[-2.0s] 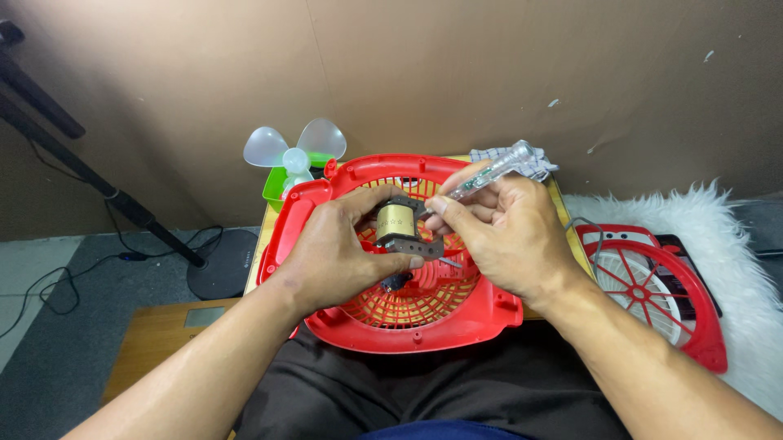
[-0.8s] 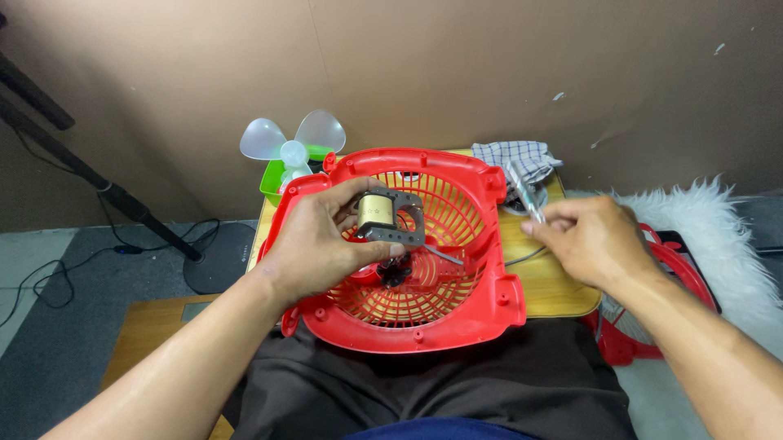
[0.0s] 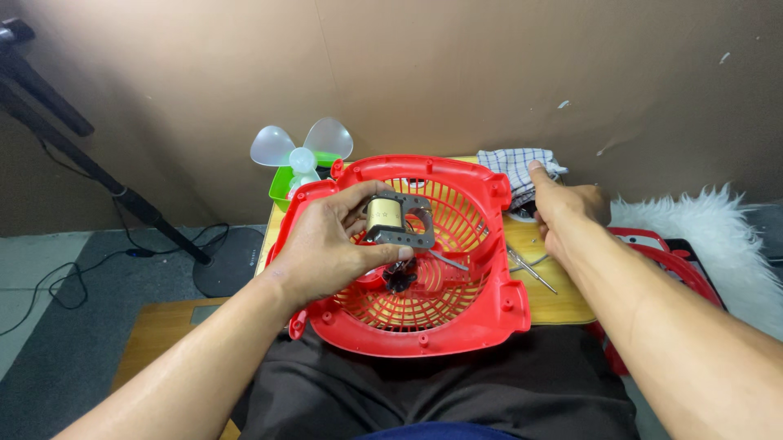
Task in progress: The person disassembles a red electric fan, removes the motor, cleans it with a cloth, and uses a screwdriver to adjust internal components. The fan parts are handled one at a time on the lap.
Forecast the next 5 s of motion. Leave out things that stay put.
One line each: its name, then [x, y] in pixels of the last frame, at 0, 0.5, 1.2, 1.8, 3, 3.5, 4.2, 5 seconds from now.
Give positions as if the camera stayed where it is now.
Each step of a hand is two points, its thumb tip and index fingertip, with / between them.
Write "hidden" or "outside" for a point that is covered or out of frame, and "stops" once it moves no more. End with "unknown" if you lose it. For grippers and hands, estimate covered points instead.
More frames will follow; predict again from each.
metal fan motor with yellow coil: [399, 219] [396, 214] [408, 215] [410, 219] [412, 226] stops
blue and white checkered cloth: [517, 171] [529, 159] [521, 288] [500, 294] [488, 305] [483, 313] [483, 313] [485, 304]
left hand: [405, 255]/[398, 192] [405, 249]/[401, 192] [419, 256]/[404, 183] [416, 259]/[403, 183] [403, 263]/[420, 191] [406, 271]/[425, 208] [409, 268]/[420, 200] [417, 270]/[414, 194]
right hand: [531, 167]/[546, 198] [549, 143]/[564, 141] [443, 236]/[443, 235] [433, 235]/[442, 241] [434, 245]/[436, 251] [434, 239]/[440, 241] [435, 238]/[438, 237] [444, 212]/[447, 216]

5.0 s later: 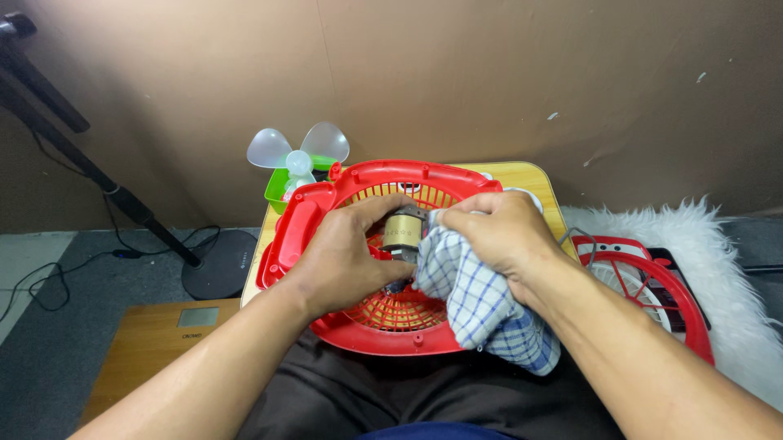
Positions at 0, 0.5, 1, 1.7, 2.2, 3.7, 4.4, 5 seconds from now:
metal fan motor with yellow coil: [405, 232] [400, 216] [397, 212] [383, 226] [387, 221] [414, 255] [415, 265] [412, 270]
blue and white checkered cloth: [483, 297] [511, 304] [479, 291] [496, 283] [531, 283] [505, 274] [514, 282] [510, 287]
left hand: [413, 272]/[411, 198] [407, 246]/[391, 188] [406, 257]/[397, 197] [397, 253]/[402, 214] [389, 248]/[408, 209] [421, 265]/[424, 267] [418, 282]/[431, 272] [417, 286]/[428, 277]
right hand: [440, 217]/[441, 220] [463, 235]/[455, 243] [435, 206]/[420, 211] [444, 219]/[442, 219] [474, 235]/[464, 240] [438, 251]/[425, 238] [445, 267]/[431, 261] [432, 267]/[429, 246]

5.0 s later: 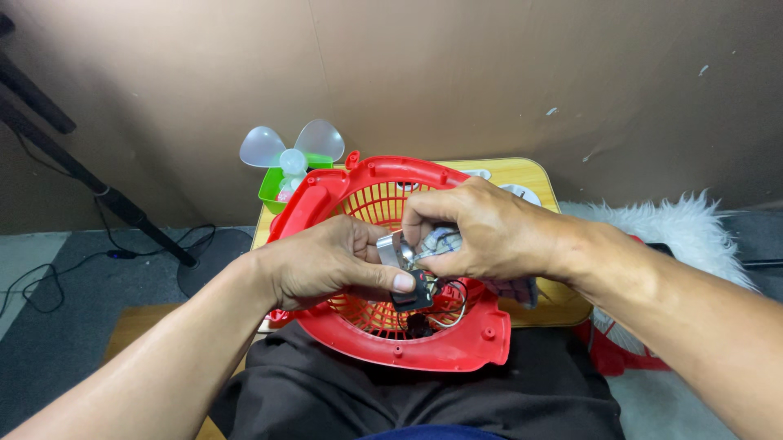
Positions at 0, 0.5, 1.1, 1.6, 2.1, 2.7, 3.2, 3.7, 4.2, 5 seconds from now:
metal fan motor with yellow coil: [405, 266] [405, 259] [402, 263] [404, 269] [401, 263] [403, 268] [396, 252] [388, 232] [383, 227] [388, 224]
clear-handled tester screwdriver: hidden hidden hidden hidden hidden hidden hidden [518, 271] [518, 271] [556, 224]
blue and white checkered cloth: [504, 284] [502, 289] [491, 290] [511, 299] [502, 297] [438, 257] [508, 269] [567, 174] [493, 158] [493, 158]
left hand: [410, 283]/[421, 274] [406, 278]/[420, 269] [403, 286]/[423, 264] [405, 303]/[425, 269] [404, 295]/[426, 257] [403, 307]/[426, 268] [394, 287]/[416, 229] [383, 254]/[407, 213] [378, 250]/[393, 202] [386, 249]/[407, 197]
right hand: [425, 264]/[422, 243] [429, 262]/[424, 243] [430, 269]/[419, 260] [432, 274]/[431, 269] [429, 264]/[424, 254] [435, 276]/[428, 268] [470, 206]/[473, 209] [569, 106]/[564, 103] [517, 213]/[521, 205] [551, 217]/[555, 235]

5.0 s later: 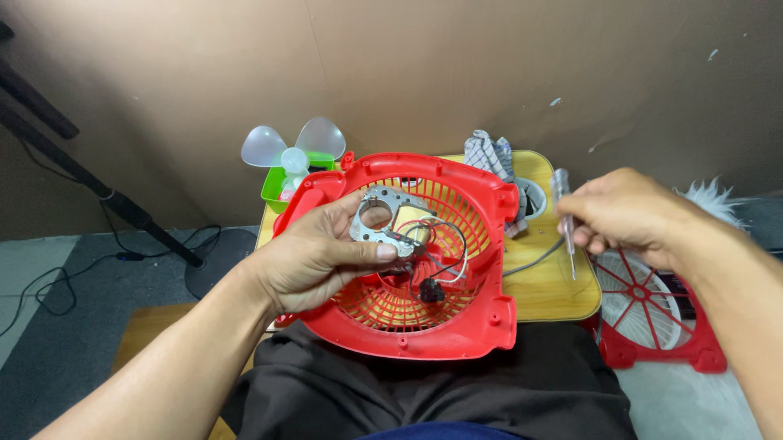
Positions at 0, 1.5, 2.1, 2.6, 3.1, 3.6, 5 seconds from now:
clear-handled tester screwdriver: [565, 218] [453, 174] [451, 183] [473, 180] [472, 187] [467, 197] [487, 199]
left hand: [391, 248]/[411, 194] [402, 250]/[421, 205] [400, 262]/[417, 211] [399, 262]/[418, 219] [400, 257]/[417, 210] stops
right hand: [560, 210]/[564, 229] [446, 194]/[440, 180] [440, 207]/[430, 194] [460, 200]/[453, 176] [454, 209]/[450, 184] [450, 217]/[443, 197] [468, 211]/[472, 194]

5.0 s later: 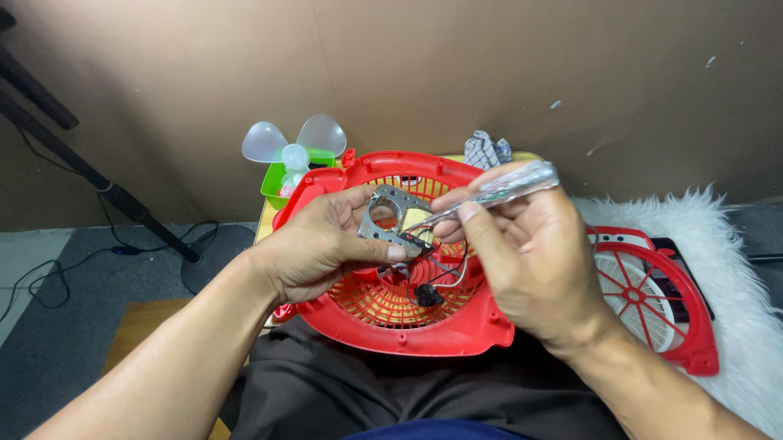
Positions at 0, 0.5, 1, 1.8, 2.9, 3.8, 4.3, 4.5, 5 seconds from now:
clear-handled tester screwdriver: [489, 196] [463, 215] [449, 215] [469, 202] [494, 200] [484, 206] [493, 209] [501, 204] [525, 137]
left hand: [400, 249]/[415, 202] [404, 257]/[418, 211] [404, 265]/[418, 218] [402, 256]/[416, 209] [397, 251]/[410, 206] [397, 247]/[412, 199] [394, 243]/[409, 194] [395, 241]/[410, 195] [379, 231]/[400, 186]
right hand: [469, 208]/[474, 190] [440, 237]/[441, 214] [432, 236]/[429, 215] [447, 220]/[444, 201] [476, 203]/[477, 190] [463, 214]/[464, 195] [489, 207]/[487, 202] [497, 199]/[495, 196] [507, 140]/[489, 144]

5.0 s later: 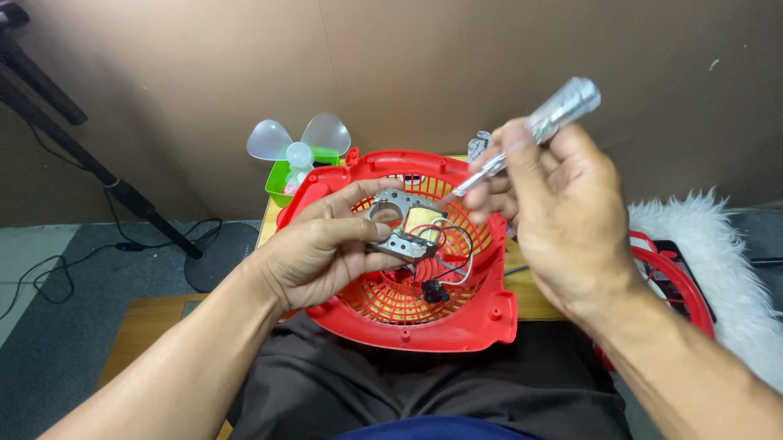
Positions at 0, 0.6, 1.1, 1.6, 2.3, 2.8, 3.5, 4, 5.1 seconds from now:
clear-handled tester screwdriver: [529, 137] [478, 196] [479, 202] [491, 207] [498, 204] [475, 192] [452, 192] [502, 169] [452, 220]
left hand: [382, 229]/[402, 185] [381, 230]/[397, 183] [381, 236]/[393, 193] [393, 230]/[398, 194] [383, 230]/[398, 198] [378, 228]/[400, 197] [393, 181]/[411, 198] [369, 194]/[390, 205] [386, 197]/[406, 203]
right hand: [511, 139]/[492, 143] [437, 213]/[442, 198] [445, 213]/[444, 205] [475, 205]/[465, 198] [491, 194]/[467, 196] [433, 254]/[448, 201] [437, 202]/[436, 233] [467, 189]/[461, 176] [429, 228]/[424, 209]

